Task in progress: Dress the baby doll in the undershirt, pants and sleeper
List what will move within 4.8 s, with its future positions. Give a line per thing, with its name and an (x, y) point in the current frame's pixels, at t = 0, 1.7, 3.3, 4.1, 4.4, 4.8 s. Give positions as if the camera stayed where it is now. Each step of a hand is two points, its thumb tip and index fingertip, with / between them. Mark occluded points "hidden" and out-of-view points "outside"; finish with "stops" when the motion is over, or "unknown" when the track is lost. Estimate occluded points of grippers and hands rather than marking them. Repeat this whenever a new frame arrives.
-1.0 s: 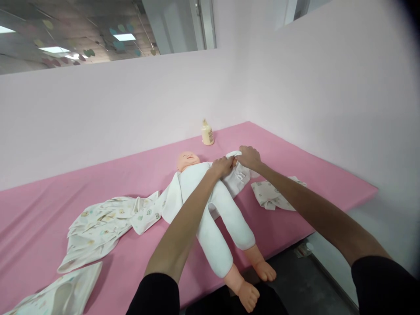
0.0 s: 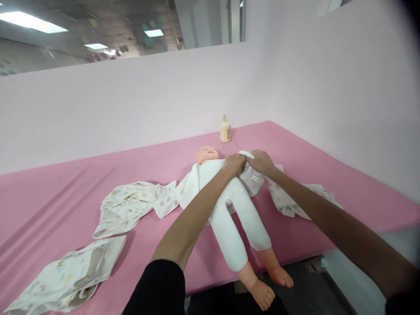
white printed baby undershirt: (249, 179) (216, 193) (214, 191) (208, 192) stops
left hand: (240, 165)/(241, 164) (204, 173)/(200, 175) (208, 164)/(206, 163) (183, 165)/(184, 162) (182, 164)/(185, 164) (195, 160)/(197, 163)
right hand: (248, 158)/(249, 162) (224, 162)/(238, 163) (213, 166)/(220, 162) (216, 160)/(221, 160) (229, 160)/(233, 156) (223, 155)/(230, 156)

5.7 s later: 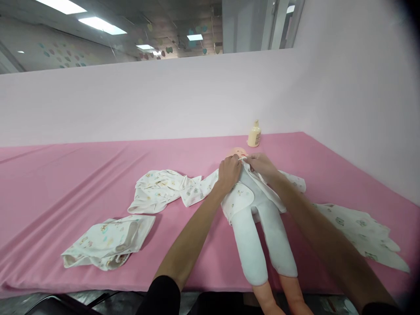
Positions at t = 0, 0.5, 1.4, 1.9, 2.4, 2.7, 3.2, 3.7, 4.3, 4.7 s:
white printed baby undershirt: (240, 192) (242, 193) (241, 192) (242, 192) (242, 190) (241, 190) (241, 190) (243, 189) (247, 187) (251, 187)
left hand: (238, 161)/(237, 163) (241, 162)/(239, 165) (237, 162)/(240, 165) (239, 164)/(238, 169) (239, 163)/(236, 167) (238, 162)/(234, 167) (239, 161)/(238, 166) (239, 175)/(229, 174) (233, 162)/(233, 168) (239, 163)/(240, 166)
right hand: (244, 160)/(249, 165) (244, 160)/(249, 165) (241, 160)/(243, 162) (241, 161)/(242, 161) (242, 162)/(240, 162) (241, 161)/(238, 159) (244, 164)/(241, 169) (246, 173)/(242, 159) (256, 174)/(262, 172) (254, 165)/(259, 165)

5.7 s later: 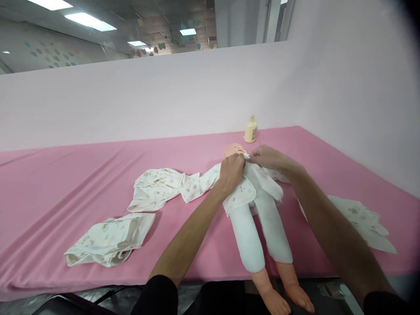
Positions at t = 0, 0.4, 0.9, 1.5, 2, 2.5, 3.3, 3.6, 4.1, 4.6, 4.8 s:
white printed baby undershirt: (248, 183) (247, 183) (246, 182) (247, 182) (247, 183) (245, 184) (251, 167) (251, 166) (249, 169) (247, 169) (246, 166)
left hand: (240, 162)/(241, 165) (240, 163)/(241, 166) (241, 160)/(241, 168) (242, 161)/(239, 167) (240, 158)/(242, 165) (238, 159)/(237, 163) (252, 175)/(243, 171) (252, 180)/(246, 178) (235, 174)/(236, 172) (239, 169)/(239, 164) (238, 168)/(237, 160)
right hand: (248, 162)/(262, 161) (254, 163)/(260, 166) (246, 161)/(248, 160) (245, 159)/(250, 164) (243, 159)/(241, 167) (246, 161)/(243, 165) (257, 174)/(255, 177) (259, 174)/(258, 176) (256, 172)/(254, 174) (252, 169)/(247, 169) (253, 168)/(247, 167)

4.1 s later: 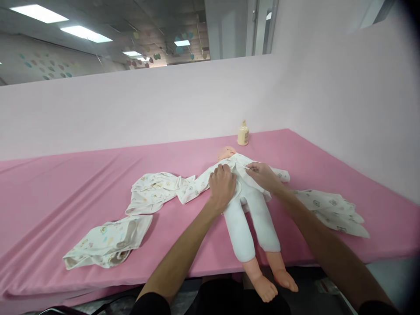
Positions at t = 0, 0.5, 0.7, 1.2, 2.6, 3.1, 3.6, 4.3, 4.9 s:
white printed baby undershirt: (240, 169) (238, 170) (237, 167) (237, 165) (233, 166) (234, 166) (234, 181) (236, 170) (238, 178)
left hand: (228, 175)/(228, 173) (231, 169)/(231, 165) (229, 169)/(229, 162) (233, 173)/(235, 171) (231, 175)/(233, 177) (233, 174)/(235, 177) (233, 171)/(236, 176) (236, 179)/(235, 175) (221, 204)/(225, 196)
right hand: (246, 171)/(244, 173) (242, 169)/(238, 169) (242, 168)/(238, 167) (240, 169)/(236, 168) (236, 172)/(234, 169) (236, 173)/(232, 169) (235, 174)/(232, 168) (240, 181)/(236, 167) (269, 195)/(264, 193)

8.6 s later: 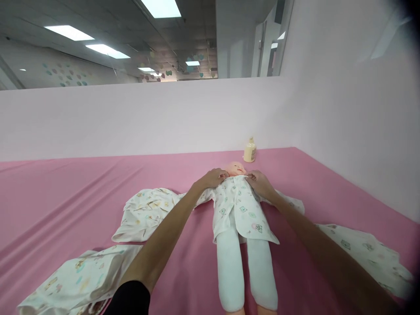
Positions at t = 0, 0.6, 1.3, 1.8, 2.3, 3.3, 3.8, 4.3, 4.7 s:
white printed baby pants: (366, 255) (366, 255) (366, 255) (366, 255) (366, 255) outside outside outside hidden
right hand: (247, 177)/(245, 177) (249, 179)/(248, 179) (255, 179)/(249, 178) (279, 234)/(268, 220) outside unknown

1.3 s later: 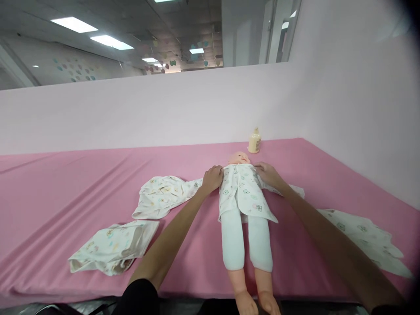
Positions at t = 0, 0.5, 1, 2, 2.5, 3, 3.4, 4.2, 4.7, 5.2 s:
white printed baby pants: (361, 236) (361, 236) (361, 236) outside outside outside outside outside outside outside
left hand: (222, 169)/(224, 173) (218, 193)/(221, 186) outside unknown
right hand: (257, 167)/(252, 167) (276, 213)/(267, 202) outside outside outside unknown

